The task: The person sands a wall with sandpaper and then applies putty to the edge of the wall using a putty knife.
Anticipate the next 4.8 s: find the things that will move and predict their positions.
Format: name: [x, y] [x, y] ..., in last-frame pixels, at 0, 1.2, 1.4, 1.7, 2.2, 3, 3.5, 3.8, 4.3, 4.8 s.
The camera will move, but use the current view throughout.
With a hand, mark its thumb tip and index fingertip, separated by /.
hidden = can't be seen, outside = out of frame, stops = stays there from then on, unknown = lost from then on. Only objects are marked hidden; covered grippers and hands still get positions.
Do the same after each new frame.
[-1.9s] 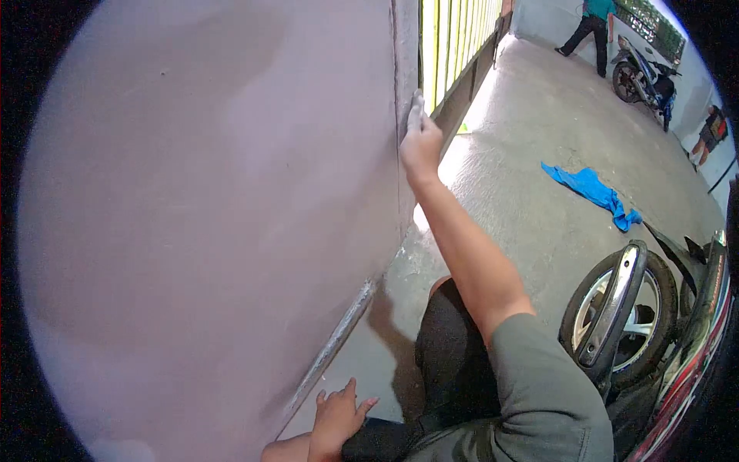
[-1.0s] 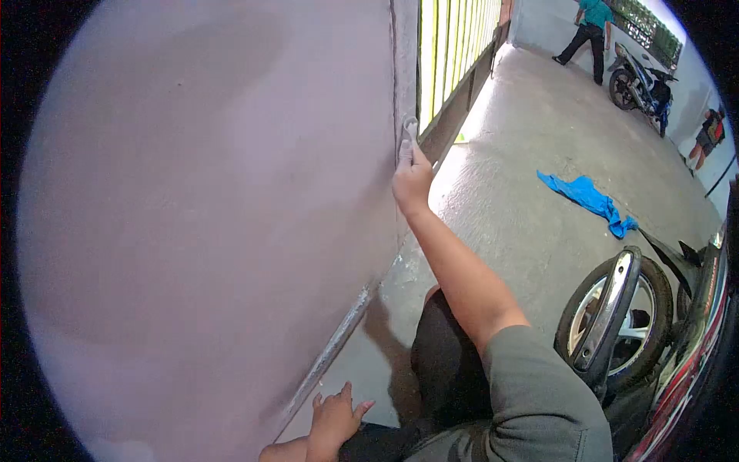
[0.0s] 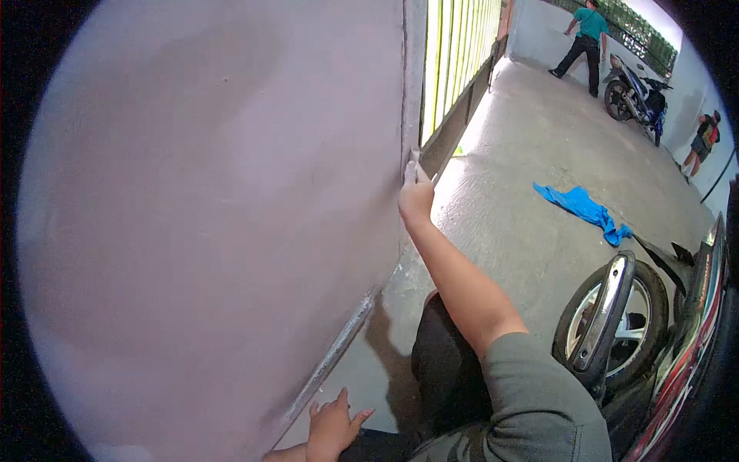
folded grey sandpaper: [413, 161] [417, 168] [417, 170] [417, 164] [416, 148] [408, 158] [414, 140] [412, 152] [413, 148] [413, 145]
right hand: [411, 167]/[409, 163] [417, 164]/[408, 166] [419, 164]/[408, 167] [417, 161]/[412, 160] [412, 158]/[415, 143] [402, 166]/[409, 149] [407, 154]/[414, 139] [408, 157]/[414, 144] [407, 158]/[413, 146] [405, 153]/[412, 139]

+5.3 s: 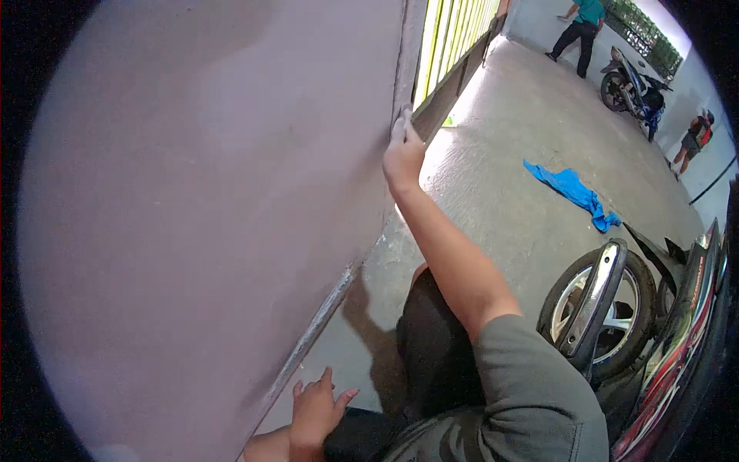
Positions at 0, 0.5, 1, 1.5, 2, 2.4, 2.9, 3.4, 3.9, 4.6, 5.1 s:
folded grey sandpaper: [405, 114] [404, 124] [405, 124] [405, 130] [404, 139] [399, 150] [399, 146] [399, 145] [402, 131] [401, 121] [401, 123]
right hand: [399, 123]/[404, 113] [399, 127]/[403, 119] [401, 126]/[398, 125] [404, 128]/[395, 131] [401, 135]/[392, 137] [396, 138]/[384, 144] [393, 134]/[385, 138] [399, 138]/[387, 140] [402, 129]/[393, 128] [402, 116]/[402, 114] [398, 122]/[397, 118]

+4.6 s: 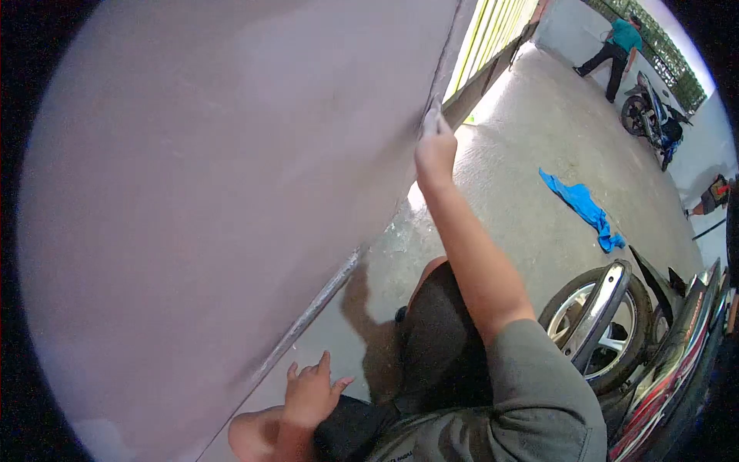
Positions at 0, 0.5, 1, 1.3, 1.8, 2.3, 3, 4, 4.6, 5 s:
right hand: [437, 105]/[434, 103] [432, 110]/[430, 107] [434, 109]/[433, 103] [430, 115]/[431, 109] [431, 117]/[432, 110] [432, 117]/[430, 113] [430, 122]/[427, 119] [427, 123]/[424, 121] [431, 119]/[425, 118] [432, 117]/[430, 115]

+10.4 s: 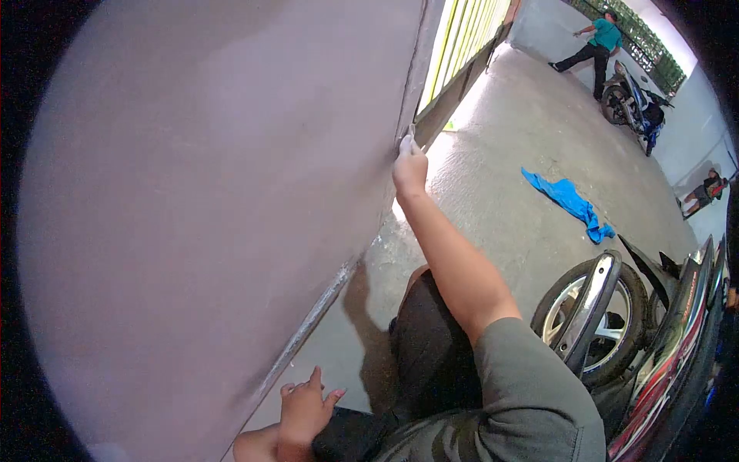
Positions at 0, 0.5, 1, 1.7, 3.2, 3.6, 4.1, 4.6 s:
folded grey sandpaper: [410, 134] [414, 116] [410, 132] [412, 117] [410, 132] [406, 136] stops

